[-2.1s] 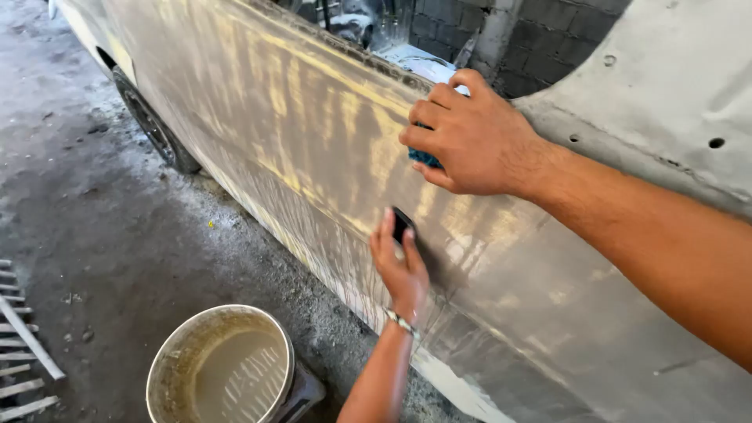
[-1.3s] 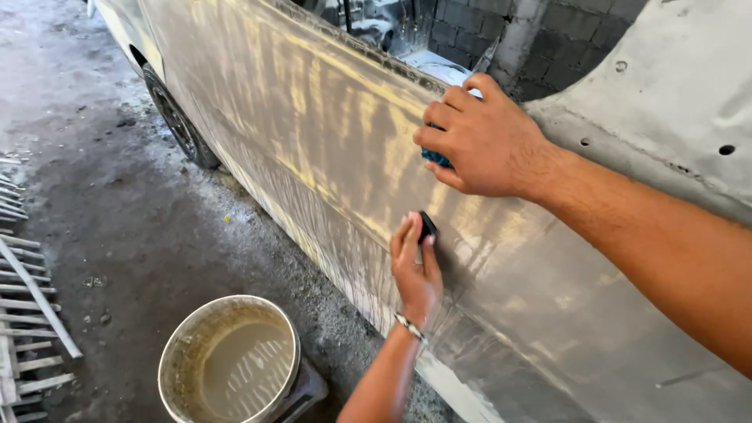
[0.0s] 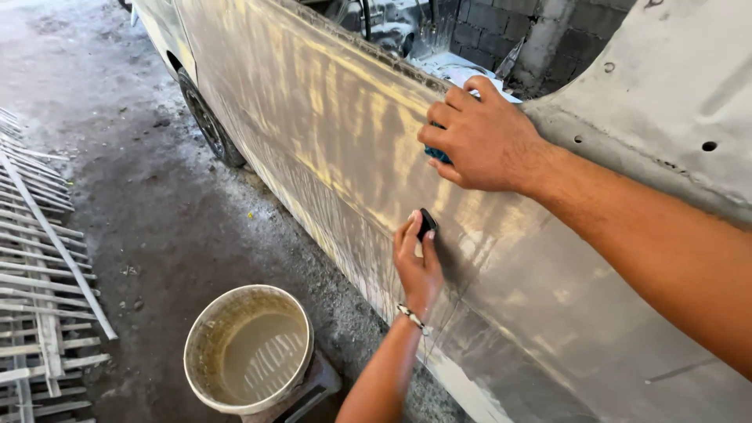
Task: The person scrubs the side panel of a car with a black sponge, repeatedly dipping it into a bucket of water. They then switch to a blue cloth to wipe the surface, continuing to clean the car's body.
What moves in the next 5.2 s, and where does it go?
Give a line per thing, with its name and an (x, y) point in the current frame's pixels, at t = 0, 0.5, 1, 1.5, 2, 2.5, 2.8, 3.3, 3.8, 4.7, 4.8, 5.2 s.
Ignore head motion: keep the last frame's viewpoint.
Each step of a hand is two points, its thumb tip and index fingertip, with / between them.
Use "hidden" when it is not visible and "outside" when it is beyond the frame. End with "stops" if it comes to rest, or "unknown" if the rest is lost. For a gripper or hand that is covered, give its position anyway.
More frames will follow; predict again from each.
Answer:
black sanding block wrapped in sandpaper: (425, 224) (397, 199) (436, 215) (420, 179) (451, 196) (430, 168) (444, 175) (438, 182) (435, 211) (416, 213) (450, 241) (476, 247)
blue cloth: (437, 153) (435, 157) (436, 154) (436, 156) (434, 149) (435, 136) (433, 135) (425, 138) (428, 144) (431, 146) stops
left hand: (422, 227)/(413, 209) (406, 208)/(397, 190) (431, 219)/(422, 199) (425, 188)/(413, 168) (448, 202)/(439, 179) (435, 174)/(425, 152) (443, 179)/(436, 150) (440, 200)/(429, 177) (432, 218)/(423, 195) (418, 220)/(408, 203) (447, 252)/(441, 231) (475, 257)/(469, 237)
right hand: (435, 165)/(430, 138) (434, 168)/(430, 142) (434, 168)/(430, 142) (438, 168)/(433, 143) (431, 160)/(429, 136) (432, 146)/(420, 123) (430, 147)/(416, 125) (425, 148)/(408, 121) (430, 157)/(413, 130) (431, 156)/(419, 132) (433, 155)/(420, 132) (437, 157)/(423, 133)

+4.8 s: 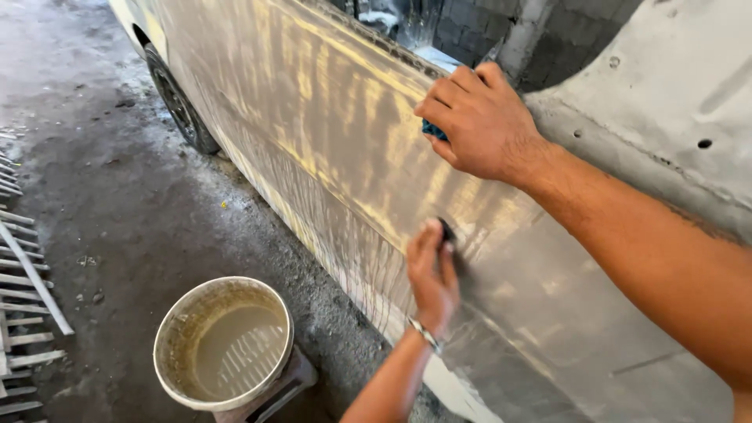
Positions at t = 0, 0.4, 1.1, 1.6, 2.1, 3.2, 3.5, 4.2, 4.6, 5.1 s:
black sanding block wrapped in sandpaper: (445, 233) (474, 240) (484, 218) (448, 180) (474, 184) (411, 225) (409, 230) (422, 251) (418, 246) (447, 271)
blue cloth: (435, 129) (436, 130) (435, 125) (427, 122) (431, 103) (426, 119) (430, 116) (434, 114) (437, 111) (440, 111)
left hand: (442, 245)/(436, 223) (471, 251)/(467, 228) (484, 229)/(476, 203) (458, 173)/(453, 150) (468, 201)/(463, 174) (417, 231)/(405, 215) (418, 239)/(410, 226) (428, 251)/(417, 237) (425, 251)/(416, 238) (445, 274)/(437, 261)
right hand: (434, 140)/(421, 113) (438, 142)/(425, 115) (438, 142)/(429, 112) (424, 136)/(421, 107) (422, 113)/(424, 88) (422, 133)/(419, 113) (424, 126)/(426, 108) (431, 127)/(428, 108) (435, 122)/(438, 104) (438, 126)/(438, 105)

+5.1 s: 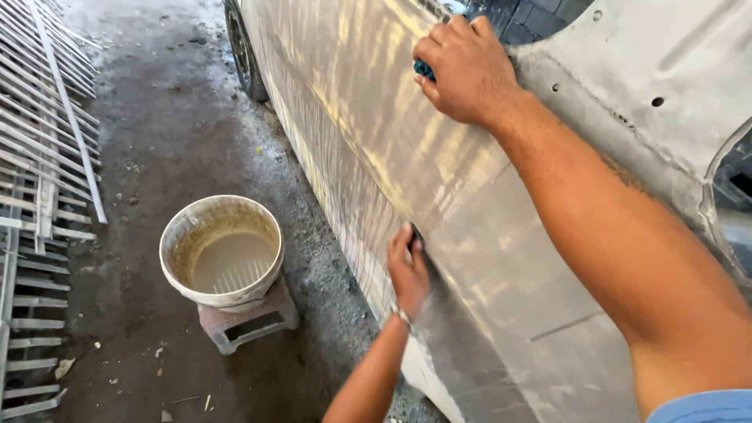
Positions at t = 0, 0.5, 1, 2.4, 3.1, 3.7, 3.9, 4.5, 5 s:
black sanding block wrapped in sandpaper: (414, 237) (407, 216) (409, 223) (417, 227) (359, 217) (236, 227) (243, 232) (217, 253) (226, 265)
blue cloth: (424, 68) (423, 65) (417, 70) (393, 68) (360, 65) (348, 88) (337, 88) (376, 155) (379, 142)
left hand: (411, 240)/(407, 226) (407, 222)/(403, 208) (412, 233)/(408, 216) (413, 235)/(411, 214) (358, 228)/(361, 202) (242, 230)/(248, 221) (247, 235)/(253, 227) (222, 255)/(224, 248) (231, 267)/(233, 261)
right hand: (420, 82)/(422, 62) (419, 78)/(425, 61) (411, 81)/(419, 63) (389, 80)/(388, 59) (363, 85)/(356, 45) (348, 81)/(354, 79) (344, 81)/(347, 79) (388, 141)/(384, 141) (380, 140)/(378, 129)

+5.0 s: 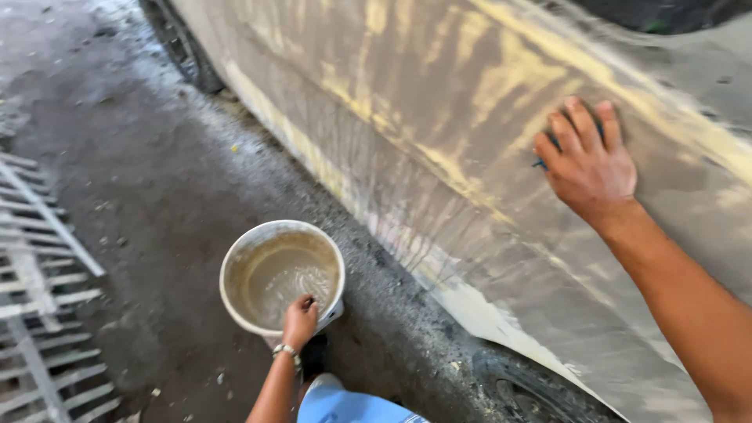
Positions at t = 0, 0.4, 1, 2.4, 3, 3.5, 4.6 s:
black sanding block wrapped in sandpaper: (308, 303) (325, 303) hidden hidden (335, 313) (413, 270) (464, 268)
blue cloth: (545, 153) (375, 240) (336, 301) (310, 313) (532, 138) (559, 193) (453, 93)
left hand: (316, 303)/(311, 295) (327, 301)/(329, 298) (317, 312)/(313, 310) (335, 317)/(340, 317) (347, 306)/(347, 305) (421, 271)/(417, 256) (472, 268)/(455, 262)
right hand: (545, 150)/(542, 138) (367, 249)/(374, 237) (332, 310)/(343, 296) (299, 319)/(311, 312) (525, 172)/(520, 152) (545, 207)/(553, 190) (450, 138)/(439, 117)

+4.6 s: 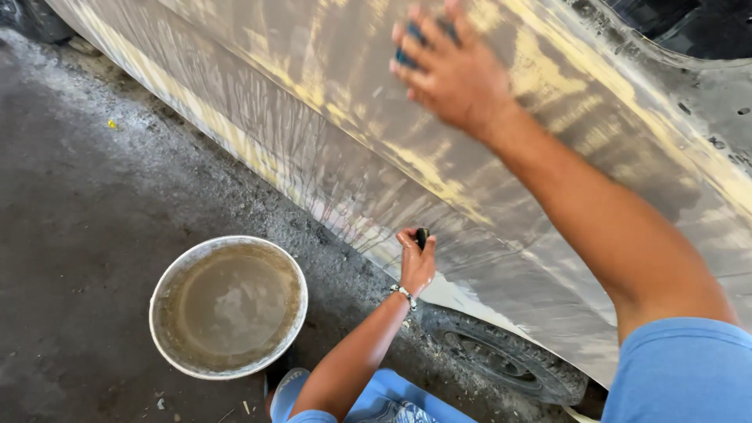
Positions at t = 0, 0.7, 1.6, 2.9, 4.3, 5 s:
black sanding block wrapped in sandpaper: (422, 237) (425, 254) (338, 255) hidden (307, 271) (318, 273)
blue cloth: (419, 43) (538, 236) (308, 101) hidden (317, 266) (362, 236)
left hand: (430, 237)/(411, 232) (434, 257)/(416, 246) (347, 252)/(333, 244) (250, 288)/(251, 284) (312, 265)/(305, 263) (322, 266)/(315, 263)
right hand: (416, 99)/(402, 72) (543, 260)/(511, 242) (310, 131)/(295, 112) (256, 299)/(255, 295) (412, 182)/(383, 151) (377, 164)/(351, 130)

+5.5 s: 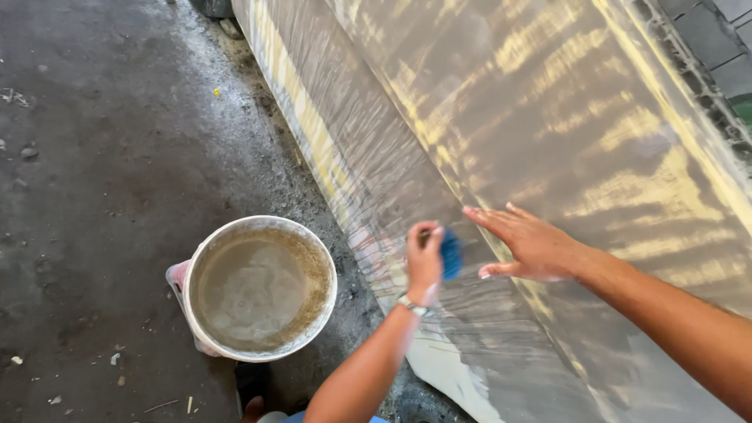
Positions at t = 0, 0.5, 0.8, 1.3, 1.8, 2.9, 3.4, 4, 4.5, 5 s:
black sanding block wrapped in sandpaper: (425, 239) (553, 165) (552, 167) (573, 154) (568, 152) (540, 155) (536, 152) (553, 157) (557, 151) (528, 151)
blue cloth: (450, 254) (566, 203) (580, 201) (599, 190) (606, 186) (605, 184) (598, 189) (587, 192) (584, 189) (617, 163)
left hand: (436, 232)/(435, 227) (512, 189)/(512, 179) (547, 175)/(535, 173) (572, 158)/(555, 153) (567, 153)/(548, 145) (514, 147)/(501, 144) (539, 150)/(518, 144) (542, 148)/(519, 145) (550, 139)/(534, 146) (534, 161)/(520, 151)
right hand: (483, 273)/(468, 207) (584, 192)/(570, 180) (589, 193)/(571, 168) (617, 176)/(593, 166) (630, 165)/(623, 166) (623, 152)/(618, 134) (628, 158)/(625, 148) (607, 170)/(607, 167) (604, 170)/(597, 164) (640, 144)/(634, 135)

